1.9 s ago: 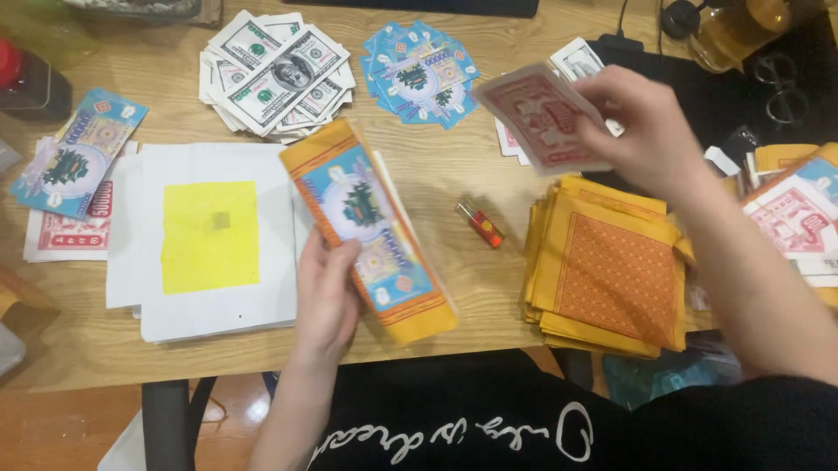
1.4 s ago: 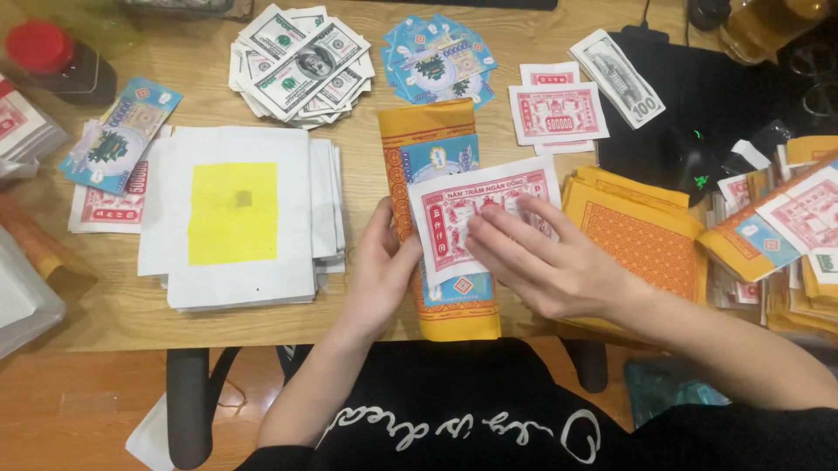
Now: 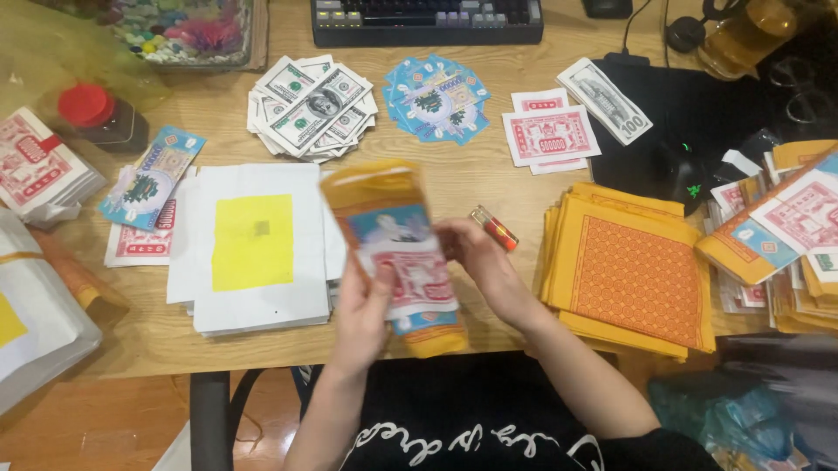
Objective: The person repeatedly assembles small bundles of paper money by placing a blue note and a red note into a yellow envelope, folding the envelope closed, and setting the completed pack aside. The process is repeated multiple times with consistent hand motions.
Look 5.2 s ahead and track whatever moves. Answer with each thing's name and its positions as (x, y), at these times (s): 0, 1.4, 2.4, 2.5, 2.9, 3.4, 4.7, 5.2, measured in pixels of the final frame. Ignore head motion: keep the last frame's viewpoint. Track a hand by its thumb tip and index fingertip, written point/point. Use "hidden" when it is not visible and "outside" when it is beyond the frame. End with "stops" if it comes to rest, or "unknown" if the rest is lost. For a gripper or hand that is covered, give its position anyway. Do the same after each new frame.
folded yellow paper bundle with blue note: (395, 258) (416, 276) (421, 293) (430, 299) (422, 299) (447, 258) (518, 208) (495, 181)
red and white paper note: (414, 280) (424, 291) (422, 305) (429, 312) (421, 311) (444, 283) (484, 241) (484, 206)
left hand: (377, 265)/(378, 231) (398, 269)/(410, 249) (407, 278)/(418, 252) (418, 282)/(428, 251) (408, 282)/(421, 251) (436, 272)/(422, 236) (416, 241)/(412, 220) (444, 239)/(406, 173)
right hand: (447, 266)/(435, 221) (434, 255)/(432, 247) (451, 312)/(442, 308) (456, 320)/(454, 322) (483, 313)/(460, 294) (451, 273)/(453, 232) (517, 222)/(532, 212) (486, 221)/(494, 224)

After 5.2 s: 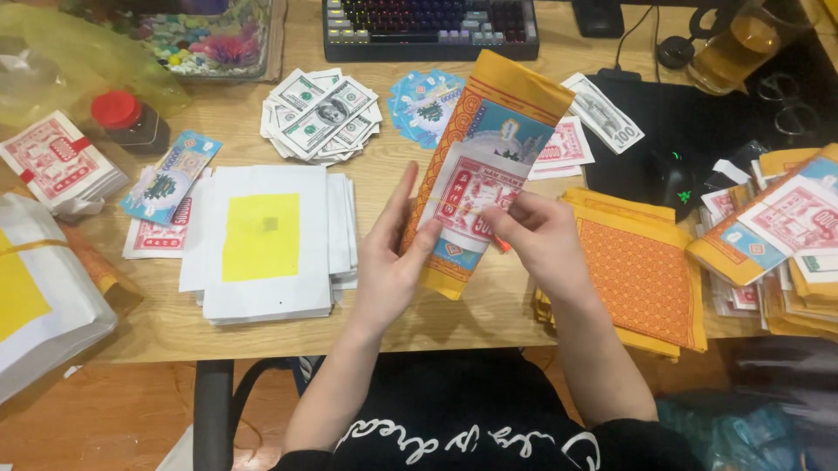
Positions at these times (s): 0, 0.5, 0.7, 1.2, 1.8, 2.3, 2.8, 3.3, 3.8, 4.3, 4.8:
folded yellow paper bundle with blue note: (487, 174) (492, 189) (434, 149) (824, 255) outside hidden hidden hidden hidden hidden hidden
red and white paper note: (477, 198) (485, 210) (447, 187) (826, 251) hidden hidden hidden hidden hidden hidden hidden
yellow paper with orange pattern: (631, 277) (631, 277) (631, 277) (631, 277) (631, 277) (631, 277) (631, 277) (631, 277) (615, 250) (546, 246) (474, 242)
white paper with yellow square: (261, 237) (261, 237) (261, 237) (261, 237) (261, 237) (261, 237) (261, 237) (261, 237) (254, 234) (249, 227) (411, 295)
left hand: (439, 226)/(405, 165) (450, 237)/(417, 178) (445, 226)/(409, 181) (431, 243)/(428, 214) (414, 243)/(420, 227) (406, 255)/(413, 238) (328, 230)/(334, 220) (169, 247)/(176, 232) (228, 247)/(183, 215) (194, 220)/(200, 197) (377, 242)/(381, 223)
right hand: (480, 213)/(486, 216) (494, 213)/(500, 188) (471, 268)/(460, 239) outside outside outside unknown

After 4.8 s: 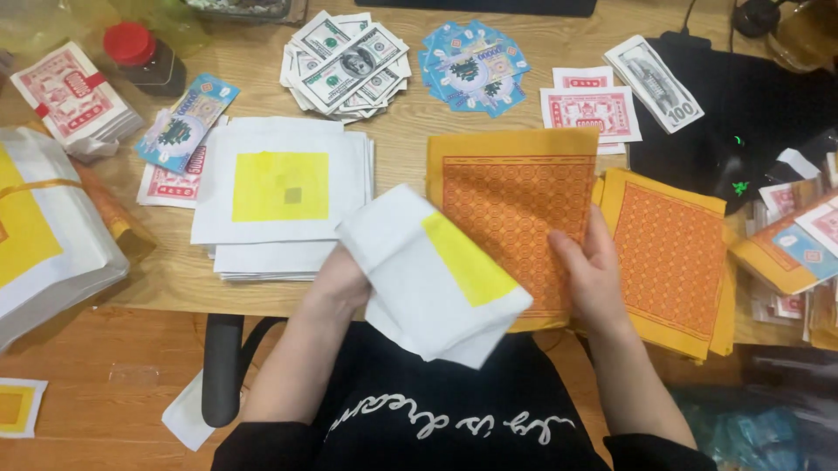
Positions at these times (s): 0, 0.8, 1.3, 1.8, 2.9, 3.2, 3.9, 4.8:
yellow paper with orange pattern: (513, 222) (568, 200) (576, 207) (576, 208) (537, 262) (547, 193) (536, 208) (556, 319)
white paper with yellow square: (439, 272) (473, 237) (485, 233) (484, 235) (498, 300) (536, 251) (511, 240) hidden
left hand: (409, 213)/(413, 193) (447, 199)/(440, 195) (457, 204)/(444, 215) (457, 207)/(446, 215) (485, 281)/(505, 252) (460, 256)/(463, 230) (458, 237)/(472, 215) (470, 275)/(509, 255)
right hand: (551, 231)/(583, 190) (526, 250)/(542, 194) (563, 240)/(551, 194) (538, 245)/(552, 203) (569, 281)/(526, 252) (611, 236)/(599, 202) (581, 245)/(568, 209) (604, 267)/(574, 265)

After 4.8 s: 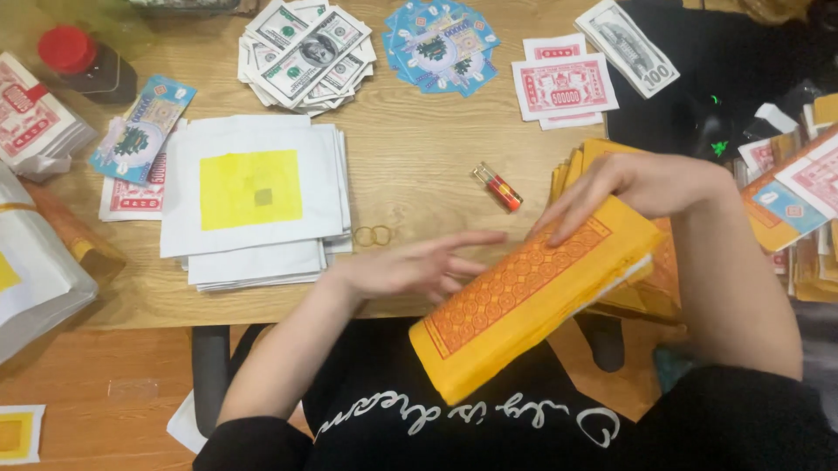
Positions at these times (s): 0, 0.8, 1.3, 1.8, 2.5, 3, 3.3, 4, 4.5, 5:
yellow paper with orange pattern: (537, 296) (479, 208) (340, 166) (339, 173) (379, 197) (341, 195) (244, 177) (279, 177) (317, 192) (329, 189)
blue paper note: (443, 47) (443, 47) (443, 47) (423, 42) (371, 195) (334, 190) (235, 177) (275, 184) (319, 206) (329, 201)
imitation hundred-dollar note: (312, 54) (312, 54) (312, 54) (312, 54) (312, 54) (312, 54) (304, 66) (328, 148) hidden hidden
left hand: (445, 260)/(487, 235) (473, 206)/(471, 187) (345, 184)/(348, 167) (338, 182)/(344, 169) (358, 197)/(371, 175) (324, 206)/(331, 183) (238, 199)/(235, 166) (279, 204)/(260, 166) (326, 227)/(313, 188) (334, 220)/(331, 189)
right hand: (581, 239)/(551, 239) (469, 168)/(478, 104) (468, 61)/(449, 36) (459, 41)/(436, 23) (383, 203)/(352, 204) (384, 175)/(322, 140) (329, 63)/(299, 44) (328, 158)/(312, 171) (414, 144)/(388, 125) (568, 122)/(550, 73)

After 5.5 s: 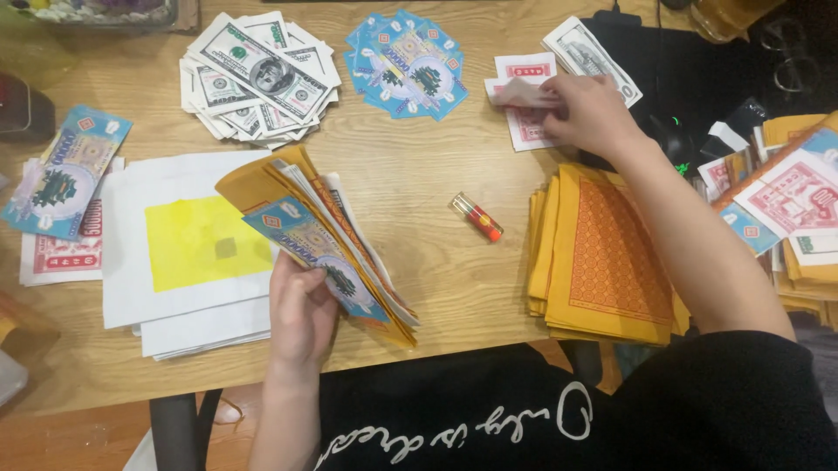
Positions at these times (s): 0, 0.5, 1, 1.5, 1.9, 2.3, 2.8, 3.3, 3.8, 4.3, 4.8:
yellow paper with orange pattern: (316, 245) (324, 249) (395, 221) (418, 243) (380, 228) (415, 234) (431, 250) (272, 234) (224, 254) (339, 271) (401, 278)
blue paper note: (317, 259) (325, 258) (392, 215) (416, 200) (370, 194) (413, 228) (428, 237) (255, 219) (199, 245) (331, 252) (397, 247)
red and white paper note: (526, 93) (550, 77) (479, 227) (465, 256) (435, 236) (437, 273) (440, 282) (317, 266) (272, 281) (362, 297) (410, 298)
left hand: (320, 275)/(316, 236) (326, 274)/(322, 230) (378, 231)/(376, 193) (400, 241)/(404, 209) (383, 241)/(355, 211) (413, 267)/(391, 237) (419, 279)/(400, 229) (289, 269)/(263, 224) (221, 284)/(211, 237) (324, 284)/(325, 237) (387, 282)/(397, 247)
right hand: (550, 122)/(546, 99) (577, 91)/(587, 87) (520, 222)/(468, 168) (483, 245)/(433, 235) (485, 225)/(464, 188) (463, 268)/(461, 222) (439, 277)/(450, 243) (429, 255)/(409, 216) (367, 274)/(368, 269) (394, 289)/(390, 280) (423, 283)/(414, 273)

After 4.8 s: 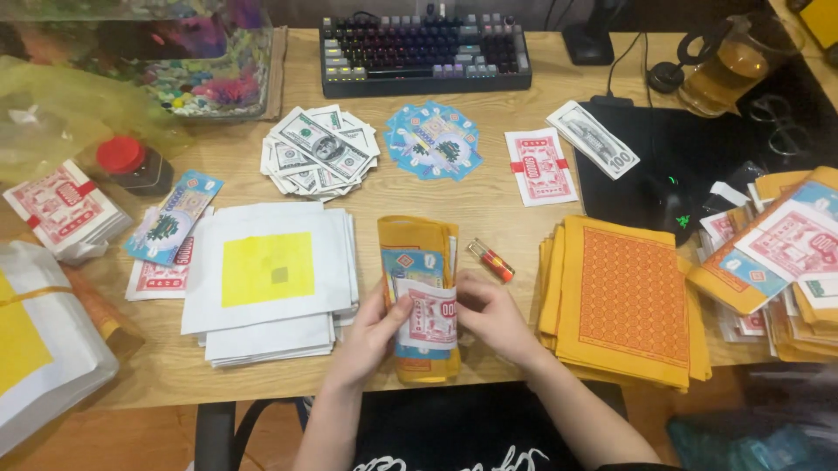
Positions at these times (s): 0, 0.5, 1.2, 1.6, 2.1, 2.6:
yellow paper with orange pattern: (420, 298) (441, 299) (448, 261) (459, 233) (422, 259) (509, 237)
blue paper note: (418, 272) (433, 268) (451, 244) (454, 231) (485, 233) (518, 234)
red and white paper note: (427, 314) (444, 318) (449, 284) (458, 261) (442, 239) (474, 272)
left hand: (408, 299)/(419, 274) (425, 290)/(436, 266) (439, 273)/(435, 249) (434, 271)/(412, 251) (476, 349)/(490, 320) (425, 268)/(426, 261)
right hand: (440, 306)/(433, 298) (485, 274)/(471, 277) (450, 264)/(459, 238) (461, 252)/(474, 245) (443, 279)/(450, 256) (505, 256)/(515, 238)

